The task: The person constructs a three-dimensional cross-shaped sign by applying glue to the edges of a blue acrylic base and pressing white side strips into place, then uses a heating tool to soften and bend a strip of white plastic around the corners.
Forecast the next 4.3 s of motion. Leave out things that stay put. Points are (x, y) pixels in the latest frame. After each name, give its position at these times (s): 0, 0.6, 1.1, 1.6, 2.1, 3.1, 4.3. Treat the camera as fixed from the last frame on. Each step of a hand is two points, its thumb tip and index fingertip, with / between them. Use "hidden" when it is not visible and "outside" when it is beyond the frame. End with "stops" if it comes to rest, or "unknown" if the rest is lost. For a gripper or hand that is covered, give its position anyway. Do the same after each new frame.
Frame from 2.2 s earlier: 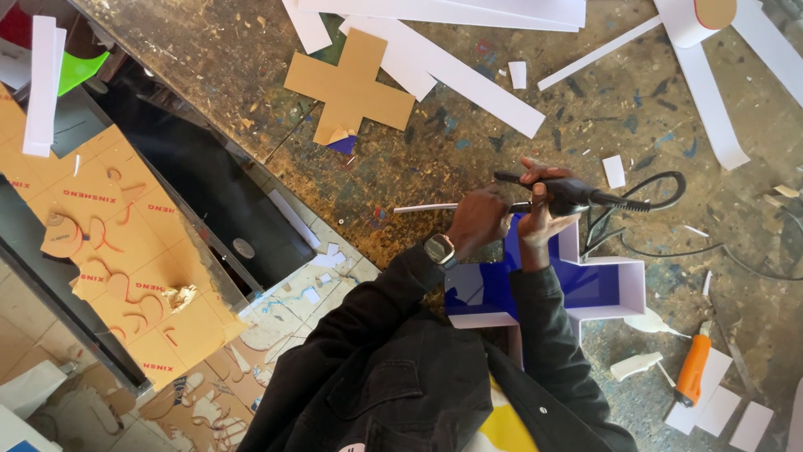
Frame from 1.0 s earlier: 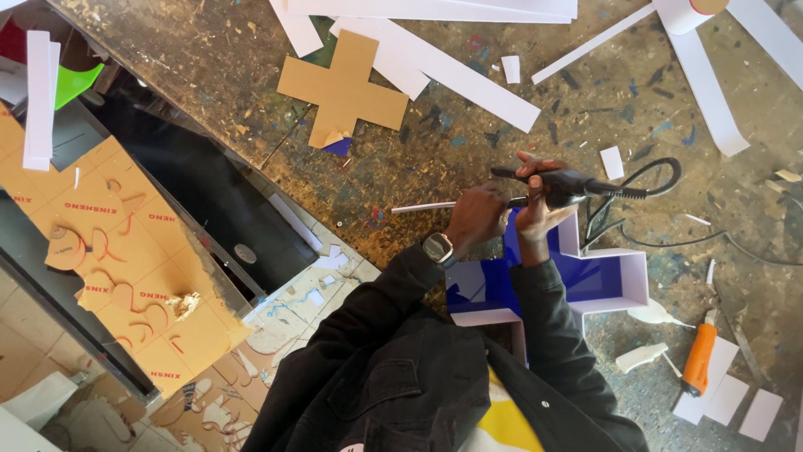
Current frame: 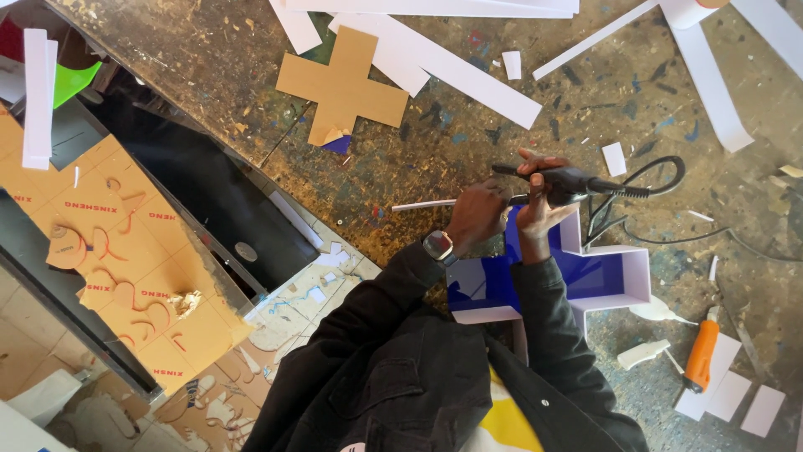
blue cross sign with white side strip: (556, 274) (557, 275) (527, 272) (521, 273) (518, 271) (559, 273) (519, 272)
black corded flat iron: (560, 185) (557, 182) (577, 201) (566, 198) (565, 186) (555, 181) (559, 192)
right hand: (538, 177)/(543, 163) (538, 174)/(547, 160) (559, 196)/(570, 177) (549, 196)/(558, 178) (542, 184)/(551, 166) (533, 170)/(541, 154) (541, 183)/(552, 163)

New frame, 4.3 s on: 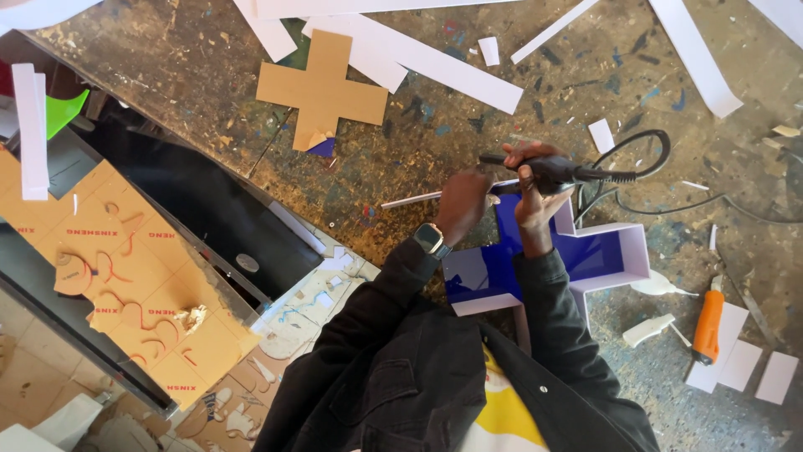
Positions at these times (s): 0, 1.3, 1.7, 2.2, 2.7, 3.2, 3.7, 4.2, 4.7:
blue cross sign with white side strip: (514, 257) (512, 254) (512, 253) (511, 249) (535, 256) (546, 268) (509, 244) (499, 253) (509, 255)
black corded flat iron: (548, 173) (547, 175) (544, 169) (532, 174) (636, 156) (694, 144) stops
left hand: (478, 197)/(489, 191) (481, 196)/(489, 198) (480, 198)/(488, 196) (482, 201)/(491, 191) (487, 198)/(493, 185) (442, 206)/(433, 193) (475, 198)/(466, 197) (495, 200)/(495, 190) (513, 213)/(511, 207)
right hand: (522, 166)/(532, 144) (517, 159)/(524, 136) (512, 152)/(520, 131) (514, 147)/(523, 128) (648, 153)/(658, 144) (628, 309)/(623, 309) (506, 304)/(510, 301) (448, 303)/(465, 309) (441, 311)/(437, 312)

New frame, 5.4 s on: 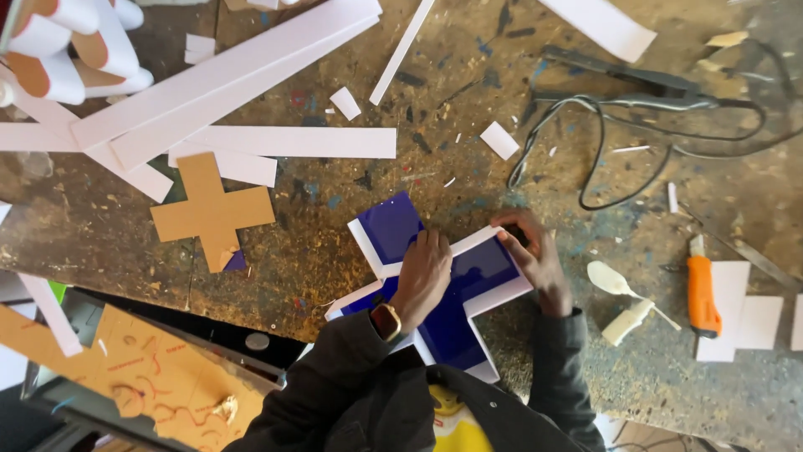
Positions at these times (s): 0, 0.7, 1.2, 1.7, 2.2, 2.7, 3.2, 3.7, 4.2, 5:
blue cross sign with white side strip: (452, 289) (452, 278) (450, 271) (445, 274) (446, 279) (446, 280) (445, 272) (450, 274) (484, 259) (487, 250)
left hand: (441, 260)/(437, 255) (443, 259)/(440, 258) (432, 265)/(438, 252) (427, 262)/(430, 256) (435, 250)/(432, 256) (434, 248)/(431, 257) (430, 249)/(432, 256) (432, 261)/(437, 255) (476, 253)/(474, 234) (493, 243)/(498, 222)
right hand: (500, 230)/(491, 223) (500, 236)/(502, 208) (500, 233)/(500, 228) (496, 236)/(501, 230) (500, 242)/(502, 235) (501, 244)/(503, 234) (521, 233)/(518, 222) (542, 222)/(531, 222) (518, 263)/(518, 242) (511, 264)/(511, 247)

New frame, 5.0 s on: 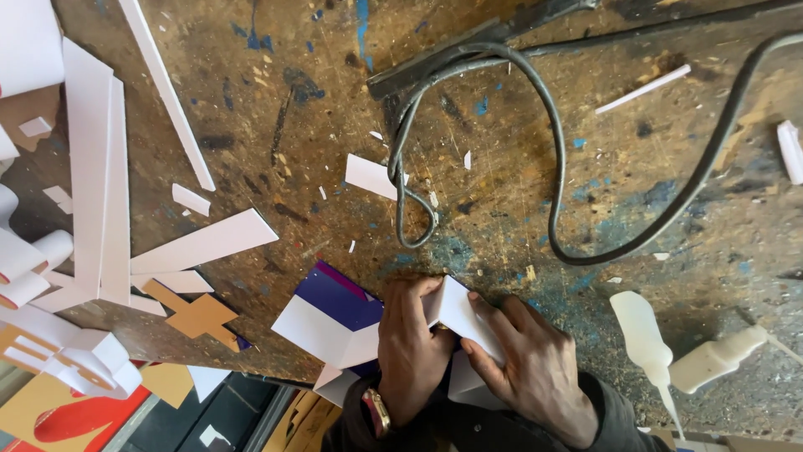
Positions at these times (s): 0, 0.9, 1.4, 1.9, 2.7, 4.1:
blue cross sign with white side strip: (427, 333) (382, 364) (394, 365) (394, 362) (403, 363) (413, 358)
rounded translucent squeeze bottle: (641, 336) (641, 336) (641, 336) (641, 336) (641, 336) (468, 341)
left hand: (439, 311)/(436, 282) (373, 344)/(376, 329) (395, 332)/(385, 320) (387, 326)/(383, 326) (386, 326)/(384, 333) (393, 327)/(381, 330)
right hand: (467, 341)/(476, 296) (426, 327)/(445, 281) (422, 329)/(455, 276) (423, 331)/(457, 277) (435, 317)/(454, 279) (439, 380)/(479, 381)

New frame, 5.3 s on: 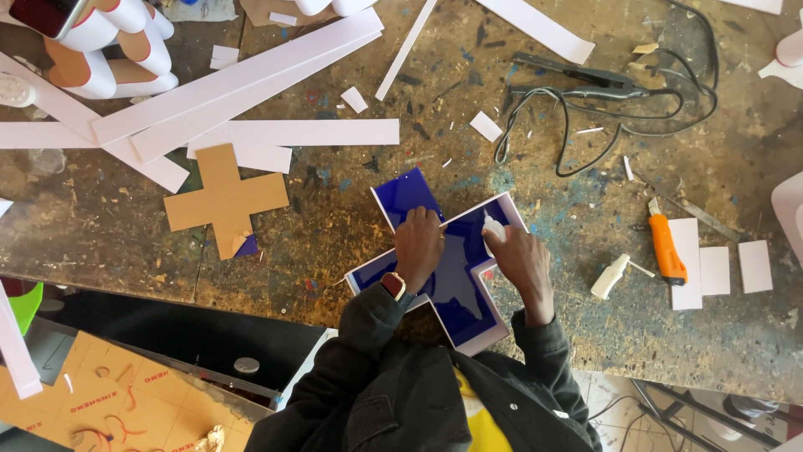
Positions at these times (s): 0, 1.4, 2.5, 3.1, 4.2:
rounded translucent squeeze bottle: (494, 230) (480, 239) (472, 244) stops
right hand: (482, 233)/(499, 251) (464, 239)/(488, 260) (458, 243)/(480, 260) (459, 242)/(478, 260) (457, 243)/(474, 256)

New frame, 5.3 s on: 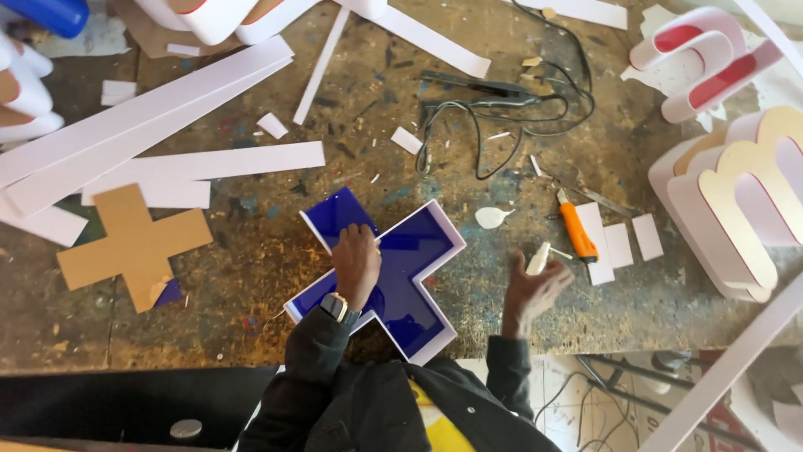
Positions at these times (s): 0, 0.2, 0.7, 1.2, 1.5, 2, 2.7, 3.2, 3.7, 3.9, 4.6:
small glue bottle with long thin nozzle: (538, 260) (552, 265) (445, 263) (463, 262) (479, 246) hidden hidden hidden hidden hidden hidden
left hand: (378, 243)/(365, 243) (377, 244)/(365, 244) (377, 244)/(365, 244) (375, 247)/(366, 246) (373, 245)/(365, 245) (371, 247)/(368, 248) (368, 242)/(368, 245) (368, 240)/(368, 243) (368, 237)/(368, 244) (368, 237)/(368, 240) (422, 299)/(424, 293)
right hand: (512, 255)/(545, 261) (541, 267)/(543, 274) (446, 249)/(444, 276) (471, 249)/(459, 271) (480, 248)/(494, 248) (415, 215)/(413, 205) (428, 220)/(424, 220) (416, 226)/(415, 226) (417, 229)/(417, 229) (422, 231)/(420, 232) (413, 231)/(418, 230)

